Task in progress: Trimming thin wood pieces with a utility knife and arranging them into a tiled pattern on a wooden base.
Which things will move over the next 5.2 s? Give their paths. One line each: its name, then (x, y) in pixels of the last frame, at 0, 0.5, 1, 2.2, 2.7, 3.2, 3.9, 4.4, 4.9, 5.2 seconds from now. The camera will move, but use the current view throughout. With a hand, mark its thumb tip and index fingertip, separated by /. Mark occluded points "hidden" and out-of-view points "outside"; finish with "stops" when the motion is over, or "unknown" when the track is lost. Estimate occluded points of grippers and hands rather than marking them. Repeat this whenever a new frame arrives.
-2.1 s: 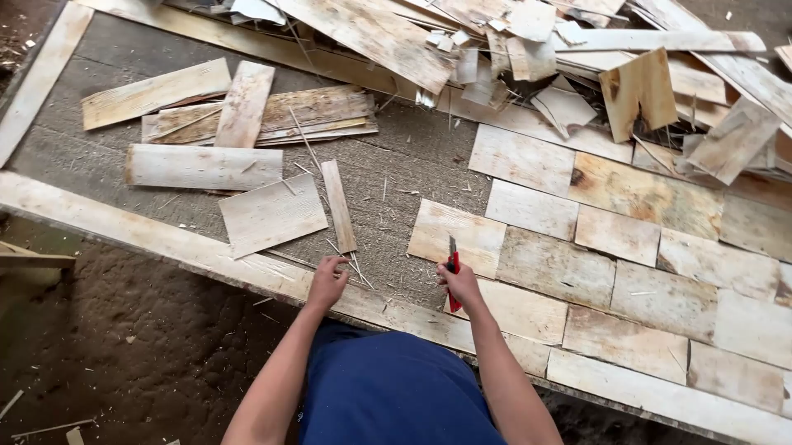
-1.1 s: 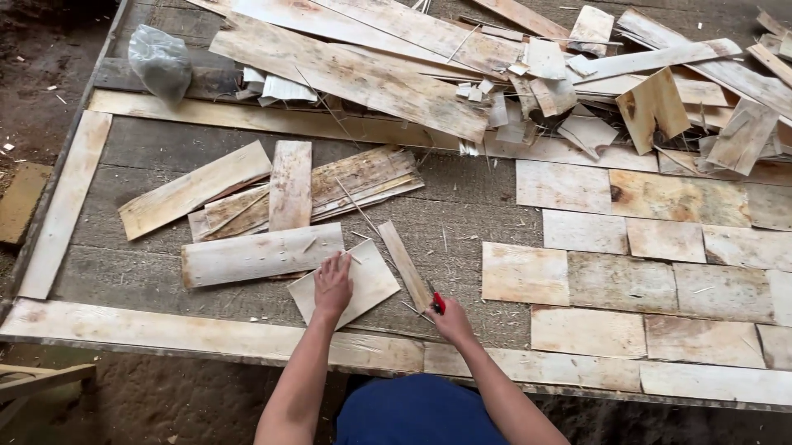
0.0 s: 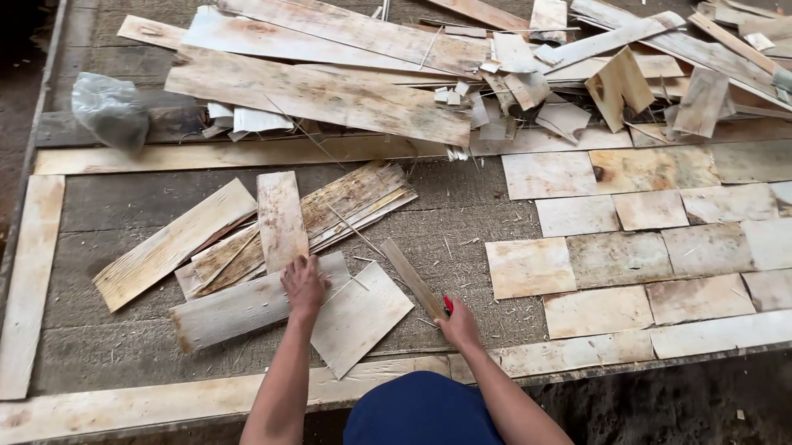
red utility knife: (448, 305) (448, 307) (430, 301) (442, 323) (439, 321) (448, 315) (472, 305) (493, 309) (494, 291) (491, 293)
long pale veneer piece with a brown end: (260, 303) (265, 285) (317, 299) (354, 345) (348, 350) (355, 308) (376, 304) (398, 284) (403, 293) (400, 295)
wide rectangular veneer piece: (359, 318) (359, 318) (359, 318) (351, 296) (324, 274) (292, 262) stops
narrow brownish wood strip: (413, 279) (409, 269) (385, 306) (338, 300) (306, 281) (270, 259) stops
left hand: (329, 285)/(317, 263) (307, 238)/(308, 229) (366, 261)/(374, 251) (362, 310)/(357, 277) (329, 265)/(301, 238) (353, 290)/(348, 281) (354, 296)/(341, 272) (316, 281)/(312, 274) (328, 315)/(323, 305) (331, 322)/(322, 315)
right hand: (429, 327)/(444, 314) (432, 303)/(438, 304) (418, 289)/(411, 289) (418, 321)/(429, 320) (417, 320)/(426, 318) (426, 307)/(438, 309) (452, 295)/(458, 295) (475, 297)/(482, 300) (480, 291)/(481, 285) (478, 296)/(478, 288)

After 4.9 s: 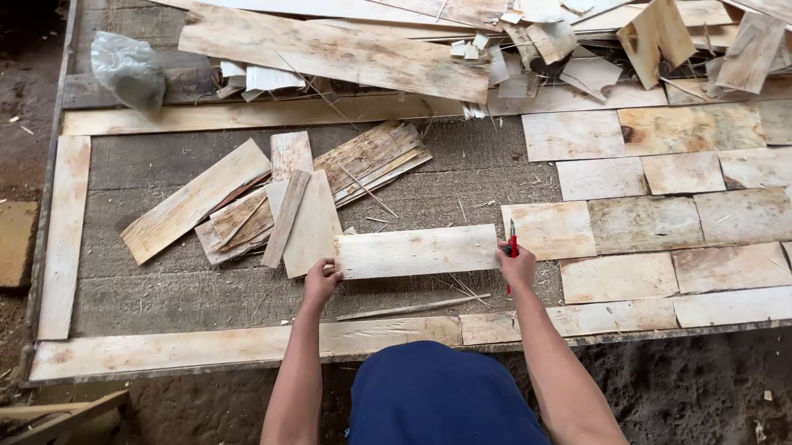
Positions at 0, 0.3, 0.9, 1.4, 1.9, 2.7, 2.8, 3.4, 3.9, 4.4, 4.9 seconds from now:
red utility knife: (511, 252) (508, 254) (510, 255) (507, 259) (546, 280) (609, 293) (616, 292) (622, 284) (602, 270) (595, 256) (600, 188)
long pale veneer piece with a brown end: (417, 252) (415, 255) (412, 256) (413, 257) (447, 269) (518, 230) (523, 230) (534, 221) (506, 225) (500, 230) (502, 185)
long thin wood stick: (411, 308) (411, 308) (411, 308) (411, 308) (411, 308) (417, 300) (413, 293) (373, 272) (302, 221) stops
left hand: (344, 272)/(339, 263) (347, 280)/(337, 273) (344, 283)/(335, 278) (345, 282)/(335, 278) (373, 286)/(365, 277) (466, 296)/(469, 282) (466, 291)/(466, 287) (435, 260)/(443, 259) (405, 202)/(395, 194) (435, 239)/(413, 219) (447, 205)/(422, 188)
right hand: (496, 252)/(498, 246) (494, 257)/(495, 249) (494, 260)/(493, 252) (493, 262)/(493, 254) (530, 274)/(534, 269) (597, 275)/(604, 277) (604, 275)/(611, 276) (610, 267)/(615, 268) (586, 256)/(593, 255) (576, 243)/(581, 240) (584, 188)/(583, 182)

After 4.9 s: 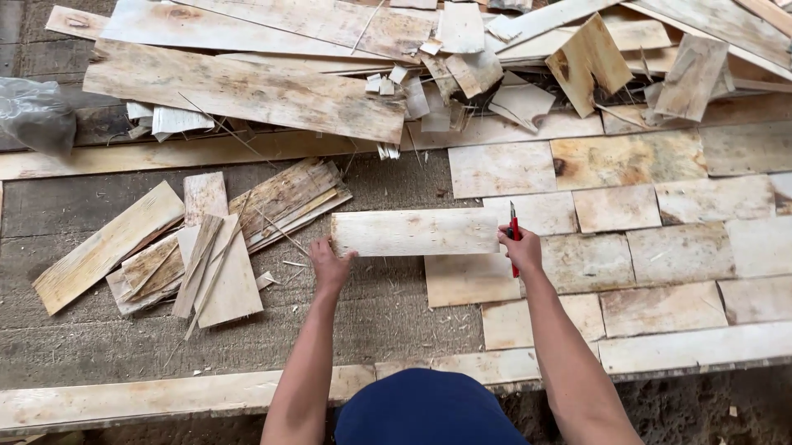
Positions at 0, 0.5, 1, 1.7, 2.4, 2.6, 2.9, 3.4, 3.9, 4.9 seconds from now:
red utility knife: (515, 236) (509, 221) (509, 221) (508, 221) (476, 224) (436, 227) (410, 224) (398, 221) (399, 226) (397, 262)
left hand: (358, 254)/(332, 236) (363, 249)/(337, 231) (363, 249)/(337, 231) (361, 249)/(335, 229) (382, 231)/(378, 208) stops
right hand: (498, 236)/(499, 229) (494, 222)/(494, 216) (494, 222)/(494, 217) (493, 220)/(493, 215) (458, 221)/(464, 221) (422, 221)/(428, 228) (396, 216)/(407, 227) (386, 217)/(399, 227) (390, 228)/(400, 236) (384, 264)/(397, 272)

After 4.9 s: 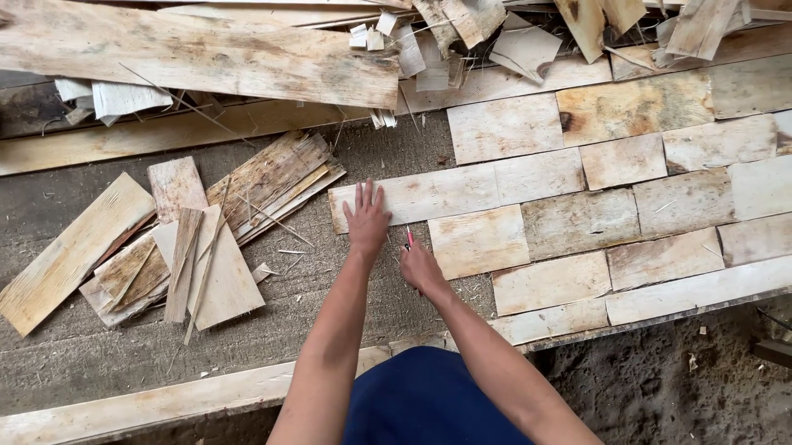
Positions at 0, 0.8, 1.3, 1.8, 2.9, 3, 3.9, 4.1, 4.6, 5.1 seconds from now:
red utility knife: (410, 247) (420, 280) (397, 297) (367, 307) (377, 294) (379, 294) (382, 304) (381, 304) (361, 318) (374, 317)
long pale veneer piece with a brown end: (415, 198) (409, 201) (390, 254) (367, 269) stops
narrow brownish wood strip: (183, 266) (183, 266) (183, 266) (183, 266) (173, 250) (141, 247) (182, 279) (170, 270) (276, 274) (337, 288)
left hand: (393, 215)/(383, 191) (382, 234)/(380, 185) (361, 297)/(354, 246) (325, 301)/(313, 269) (158, 274)/(158, 268) (143, 277)/(141, 271) (191, 285)/(172, 287) (179, 281)/(168, 283) (278, 281)/(269, 276) (341, 290)/(326, 267)
right hand: (397, 252)/(409, 257) (411, 289)/(413, 290) (389, 307)/(390, 300) (361, 318)/(364, 311) (366, 295)/(367, 293) (369, 295)/(370, 293) (372, 304)/(373, 304) (372, 305)/(374, 305) (340, 324)/(348, 321) (355, 327)/(365, 318)

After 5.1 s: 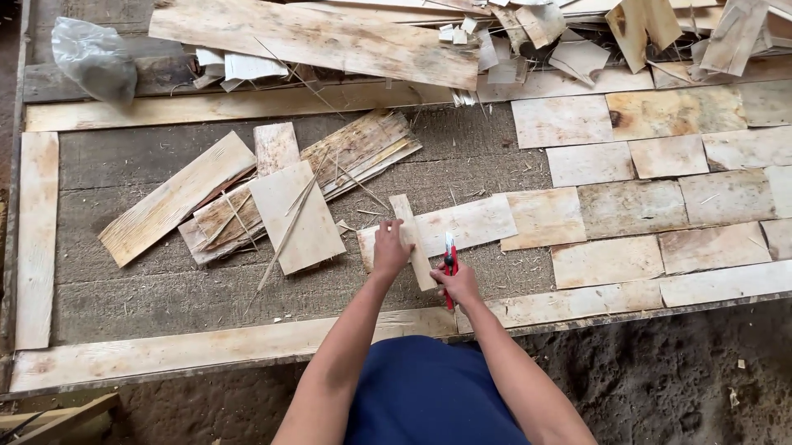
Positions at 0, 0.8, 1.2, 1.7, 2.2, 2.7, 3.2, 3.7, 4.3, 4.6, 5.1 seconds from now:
red utility knife: (449, 266) (452, 260) (454, 258) (454, 259) (455, 259) (455, 259) (456, 257) (461, 267) (446, 234) (434, 218) (428, 223)
left hand: (414, 245)/(402, 224) (424, 261)/(416, 227) (429, 261)/(418, 227) (429, 261)/(419, 227) (429, 260)/(420, 227) (430, 260)/(420, 226) (429, 262)/(419, 228) (427, 257)/(417, 225) (428, 258)/(419, 223) (423, 257)/(418, 225) (422, 246)/(420, 221)
right hand: (431, 273)/(439, 269) (434, 271)/(444, 268) (435, 272)/(445, 268) (437, 271)/(446, 267) (437, 272)/(447, 268) (437, 272)/(447, 267) (436, 273)/(448, 267) (446, 274)/(452, 272) (440, 240)/(447, 248) (424, 229)/(433, 234) (416, 232)/(425, 239)

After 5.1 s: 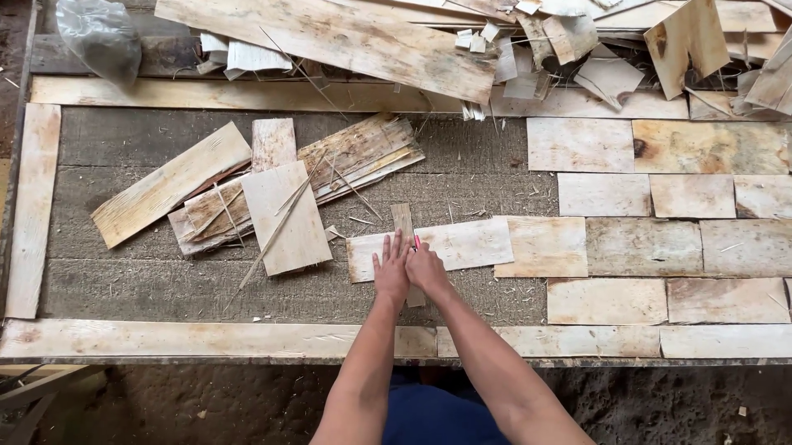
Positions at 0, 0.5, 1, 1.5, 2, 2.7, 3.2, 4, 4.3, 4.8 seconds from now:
red utility knife: (417, 245) (423, 283) (430, 287) (421, 243) (419, 250) (429, 298) (422, 248) (423, 271) (427, 298) (435, 287)
right hand: (403, 255)/(413, 261) (418, 289)/(426, 297) (417, 295)/(427, 303) (410, 255)/(420, 262) (402, 270)/(412, 277) (420, 303)/(424, 318) (411, 260)/(420, 268) (411, 280)/(422, 286) (416, 306)/(425, 314) (412, 306)/(435, 297)

